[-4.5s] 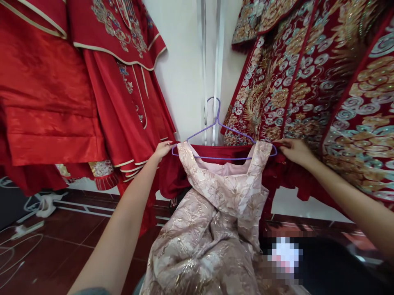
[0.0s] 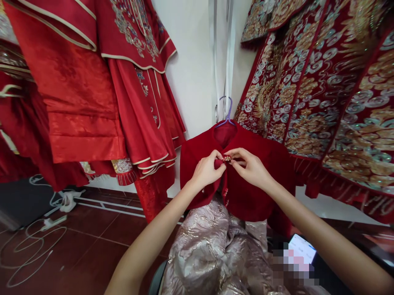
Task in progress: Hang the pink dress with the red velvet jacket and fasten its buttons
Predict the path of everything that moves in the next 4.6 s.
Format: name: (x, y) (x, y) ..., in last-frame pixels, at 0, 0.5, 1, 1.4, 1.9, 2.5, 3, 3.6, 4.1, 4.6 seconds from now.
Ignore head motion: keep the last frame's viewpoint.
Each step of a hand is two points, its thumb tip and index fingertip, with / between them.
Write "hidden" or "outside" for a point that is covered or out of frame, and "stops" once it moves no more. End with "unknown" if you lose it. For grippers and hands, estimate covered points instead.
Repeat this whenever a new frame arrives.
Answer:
left hand: (223, 165)/(223, 160) (225, 164)/(225, 162) (225, 162)/(224, 162) (224, 162)/(224, 162) (226, 161)/(226, 164) (211, 182)/(216, 182) (217, 185)/(220, 183) (219, 186)/(222, 184) (218, 186)/(223, 184) (222, 188)/(223, 184)
right hand: (232, 163)/(226, 157) (231, 164)/(228, 156) (229, 161)/(227, 154) (227, 160)/(227, 152) (230, 160)/(230, 150) (213, 194)/(218, 183) (214, 192)/(210, 184) (217, 190)/(214, 181) (220, 188)/(214, 184) (223, 187)/(217, 186)

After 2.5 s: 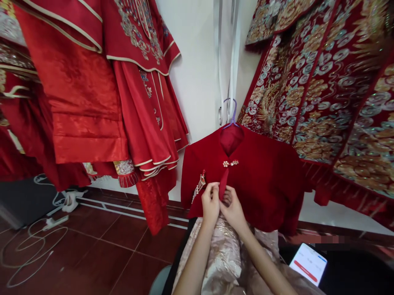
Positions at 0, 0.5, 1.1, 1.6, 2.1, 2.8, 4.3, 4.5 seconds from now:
left hand: (215, 185)/(220, 185) (220, 188)/(224, 186) (223, 190)/(226, 188) (222, 189)/(227, 188) (226, 192)/(227, 187) (246, 194)/(241, 181) (217, 178)/(209, 172) (216, 177)/(209, 172)
right hand: (216, 198)/(221, 186) (217, 196)/(213, 188) (220, 194)/(217, 185) (223, 192)/(218, 187) (227, 191)/(220, 189) (269, 186)/(247, 188) (226, 189)/(224, 185) (214, 174)/(212, 171)

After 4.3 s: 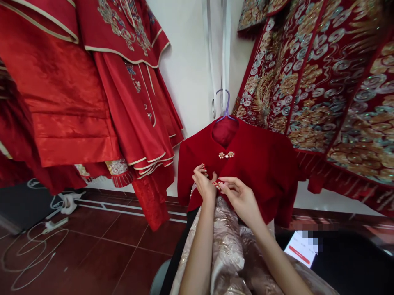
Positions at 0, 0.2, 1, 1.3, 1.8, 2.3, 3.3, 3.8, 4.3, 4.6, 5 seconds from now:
left hand: (212, 174)/(204, 167) (211, 172)/(204, 168) (202, 173)/(200, 169) (203, 174)/(200, 169) (203, 174)/(200, 169) (202, 173)/(200, 169) (203, 171)/(202, 169) (202, 174)/(200, 171) (205, 187)/(203, 183) (208, 192)/(208, 187) (213, 192)/(208, 187)
right hand: (220, 185)/(219, 181) (209, 170)/(207, 167) (207, 172)/(206, 169) (208, 173)/(207, 170) (208, 174)/(207, 170) (208, 174)/(207, 171) (208, 175)/(204, 169) (209, 176)/(205, 170) (226, 192)/(226, 186) (220, 199)/(223, 195) (225, 188)/(226, 186)

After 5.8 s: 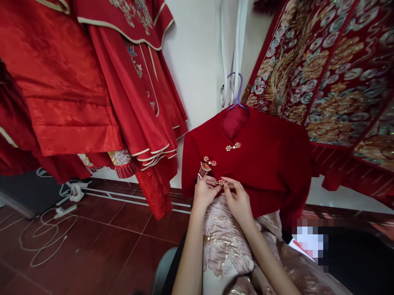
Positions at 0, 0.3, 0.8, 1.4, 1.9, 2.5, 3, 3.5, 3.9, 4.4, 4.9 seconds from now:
left hand: (220, 188)/(216, 182) (220, 187)/(216, 182) (218, 183)/(216, 181) (217, 185)/(216, 182) (216, 185)/(217, 182) (216, 184)/(217, 181) (218, 184)/(218, 181) (217, 185)/(218, 182) (218, 185)/(219, 184) (219, 179)/(218, 185) (204, 178)/(207, 178)
right hand: (226, 185)/(223, 179) (223, 186)/(220, 176) (221, 188)/(219, 181) (219, 188)/(217, 181) (219, 187)/(216, 182) (219, 187)/(217, 182) (221, 185)/(217, 183) (221, 180)/(222, 178) (220, 181)/(224, 179) (221, 181)/(228, 182) (235, 177)/(232, 175)

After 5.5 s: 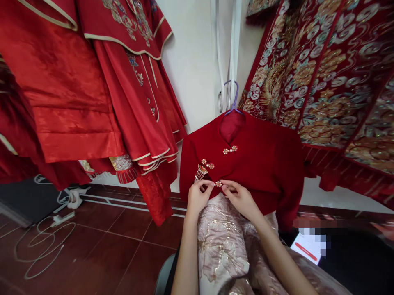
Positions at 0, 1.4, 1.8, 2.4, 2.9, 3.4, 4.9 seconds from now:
left hand: (212, 184)/(213, 184) (219, 192)/(215, 183) (207, 169)/(209, 167) (209, 165)/(211, 166) (232, 158)/(232, 153) (236, 154)/(235, 153) (226, 150)/(223, 148)
right hand: (223, 188)/(220, 182) (222, 193)/(222, 183) (233, 189)/(233, 182) (235, 188)/(234, 182) (255, 184)/(266, 187) (256, 192)/(263, 193) (260, 179)/(265, 169)

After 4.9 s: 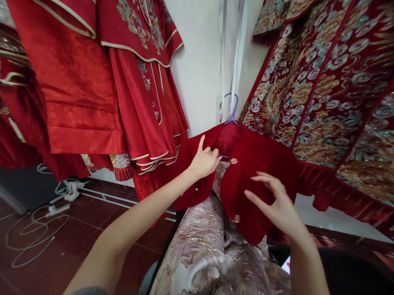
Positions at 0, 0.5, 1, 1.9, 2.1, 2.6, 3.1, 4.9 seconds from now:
red velvet jacket: (240, 175) (243, 170) (247, 155) (182, 180) stops
pink brocade dress: (217, 242) (217, 242) (217, 242) (227, 220) (230, 218) (235, 229) (232, 234) (225, 240)
left hand: (222, 158)/(219, 156) (219, 172)/(207, 155) (202, 149)/(193, 141) (191, 140)/(189, 144) (194, 140)/(191, 137) (196, 144)/(195, 144) (195, 141)/(192, 142) (214, 163)/(215, 166)
right hand: (250, 190)/(256, 180) (208, 165)/(224, 153) (255, 153)/(275, 145) (281, 136)/(279, 153) (287, 141)/(278, 161) (276, 146)/(273, 142) (280, 147)/(279, 144) (306, 158)/(307, 151)

